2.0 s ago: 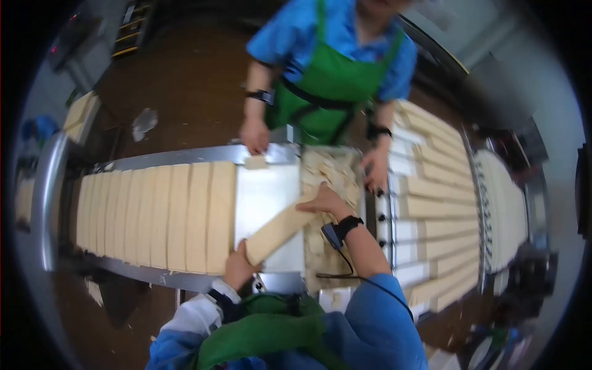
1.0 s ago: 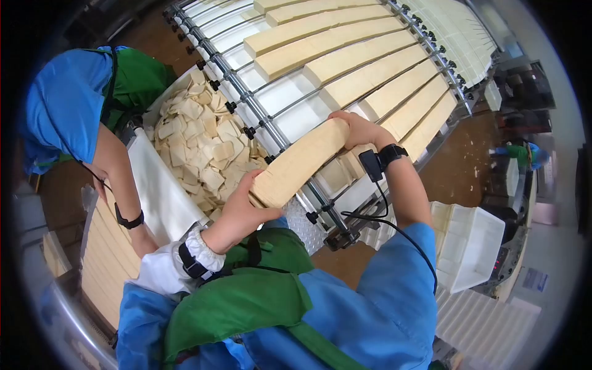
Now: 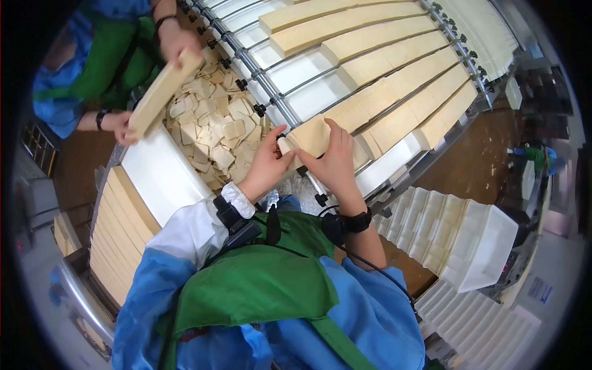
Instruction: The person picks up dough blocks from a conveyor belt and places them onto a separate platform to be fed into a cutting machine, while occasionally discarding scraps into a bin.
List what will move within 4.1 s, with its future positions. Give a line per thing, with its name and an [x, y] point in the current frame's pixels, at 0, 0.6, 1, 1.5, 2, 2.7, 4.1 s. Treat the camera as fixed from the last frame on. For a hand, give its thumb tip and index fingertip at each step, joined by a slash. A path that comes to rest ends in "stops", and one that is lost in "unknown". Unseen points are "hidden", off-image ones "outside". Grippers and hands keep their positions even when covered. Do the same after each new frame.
long dough block: [338, 118] [369, 102] stops
long dough block: [113, 222] [113, 222] [113, 222] [113, 222] [113, 222] [128, 214] [144, 195]
short dough chunk: hidden [316, 134] [334, 79] [339, 77] [352, 75] stops
left hand: [297, 149]/[286, 128] [279, 153]/[277, 124] [212, 161]/[202, 147] [209, 173]/[200, 160] [201, 179]/[194, 171] [165, 240]/[155, 240] [162, 230]/[142, 217]
right hand: [302, 152]/[328, 120] [309, 142]/[336, 114] [324, 90]/[347, 64] [328, 85]/[360, 62] [321, 136]/[332, 97] [132, 238]/[111, 225] [145, 153]/[154, 127]

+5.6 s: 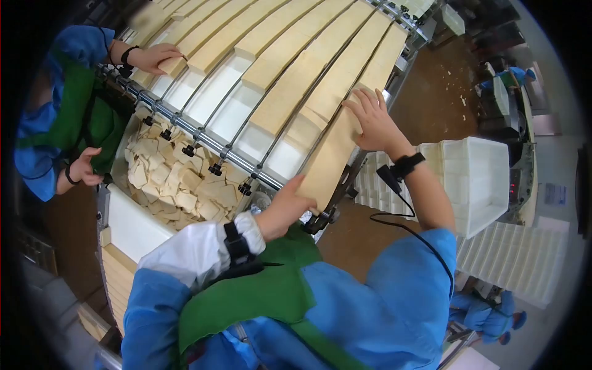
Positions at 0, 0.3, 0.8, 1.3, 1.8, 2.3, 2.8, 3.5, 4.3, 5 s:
long dough block: [335, 153] [341, 135] [339, 133] [337, 114] stops
long dough block: [138, 293] [138, 293] [138, 293] [138, 293] [142, 272] [149, 269] [147, 268] [155, 251] [179, 128] [201, 88]
left hand: [314, 203]/[307, 175] [312, 184]/[298, 166] [274, 202]/[269, 176] [164, 259]/[150, 255] [165, 303]/[158, 308] [163, 306]/[157, 304] [164, 299]/[156, 296] [165, 288]/[147, 279] [155, 182]/[134, 160] [175, 123]/[162, 125]
right hand: [359, 130]/[346, 101] [322, 182]/[312, 157] [315, 187]/[307, 162] [290, 183]/[283, 147] [153, 306]/[135, 303] [117, 278]/[108, 271] [112, 268]/[105, 259] [152, 248]/[129, 216] [216, 96]/[193, 77] [186, 121]/[192, 112]

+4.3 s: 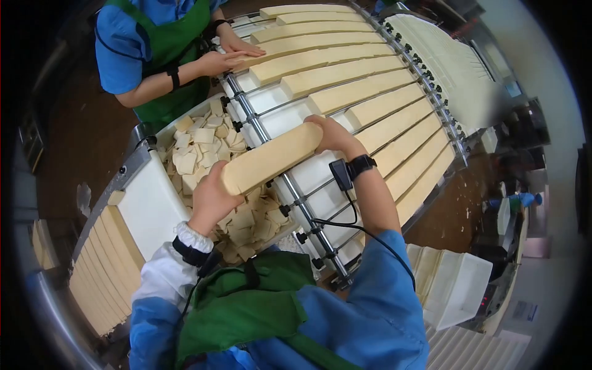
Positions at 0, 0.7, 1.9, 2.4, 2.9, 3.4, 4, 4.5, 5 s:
long dough block: [273, 157] [312, 137] [327, 131] stops
long dough block: [109, 254] [109, 254] [109, 254] [109, 254] [129, 247] [137, 250] [130, 252] [148, 238] [170, 232]
short dough chunk: hidden hidden [337, 193] [348, 181] hidden hidden hidden hidden [359, 180]
thin dough scrap: hidden [267, 149] [193, 224] [192, 250] hidden hidden hidden hidden hidden
left hand: [239, 196]/[225, 163] [277, 154]/[258, 144] [201, 223]/[188, 211] [194, 254]/[187, 243] [162, 284]/[147, 279] [155, 294]/[142, 283] [154, 291]/[141, 286] [158, 274]/[138, 262] [169, 258]/[152, 242]
right hand: [315, 150]/[305, 122] [291, 161]/[299, 156] [335, 205]/[347, 185] [332, 193]/[365, 174] [171, 301]/[147, 276] [112, 235]/[104, 220] [110, 227]/[105, 210] [145, 196]/[154, 170] [198, 213]/[185, 197]

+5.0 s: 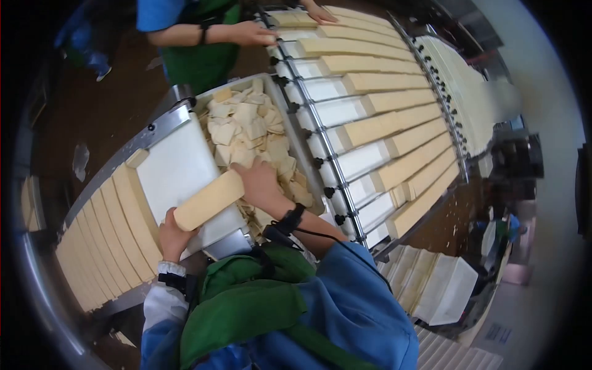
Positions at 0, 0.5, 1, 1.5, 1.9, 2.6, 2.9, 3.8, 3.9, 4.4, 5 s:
long dough block: [209, 200] [321, 110] [341, 105] [362, 111] stops
short dough chunk: hidden hidden hidden [328, 105] [391, 162] [374, 188] [381, 182] [379, 203] stops
thin dough scrap: hidden hidden hidden [293, 111] [274, 148] hidden hidden hidden hidden hidden hidden
left hand: [196, 229]/[177, 210] [289, 132]/[278, 99] [319, 108]/[295, 92] [296, 115]/[289, 109] [264, 152]/[250, 136] [267, 217]/[263, 202] [256, 223]/[250, 209] [213, 225]/[219, 208] [209, 224]/[215, 208] [251, 343]/[246, 300] [231, 336]/[206, 308]
right hand: [246, 183]/[235, 165] [348, 109]/[343, 92] [332, 114]/[339, 114] [308, 114]/[332, 94] [378, 175]/[397, 146] [356, 195]/[382, 173] [361, 188]/[390, 170] [331, 238]/[344, 209] [320, 242]/[331, 211] [290, 254]/[291, 219] [277, 254]/[272, 219]

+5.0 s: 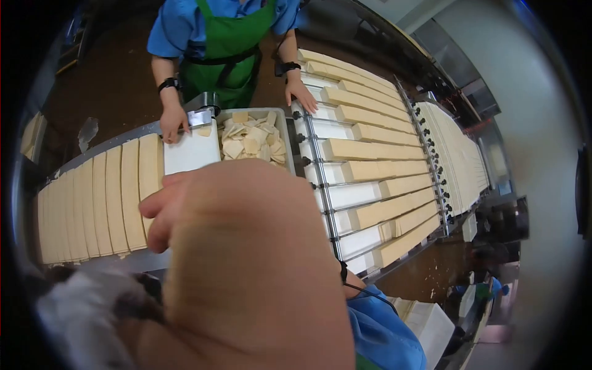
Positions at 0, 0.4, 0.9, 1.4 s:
left hand: [223, 255]/[221, 203] [227, 239]/[222, 200] [196, 238]/[191, 213] [173, 251]/[163, 227]
right hand: [267, 241]/[271, 206] [261, 252]/[264, 217] [263, 239]/[266, 202] [214, 209]/[204, 183]

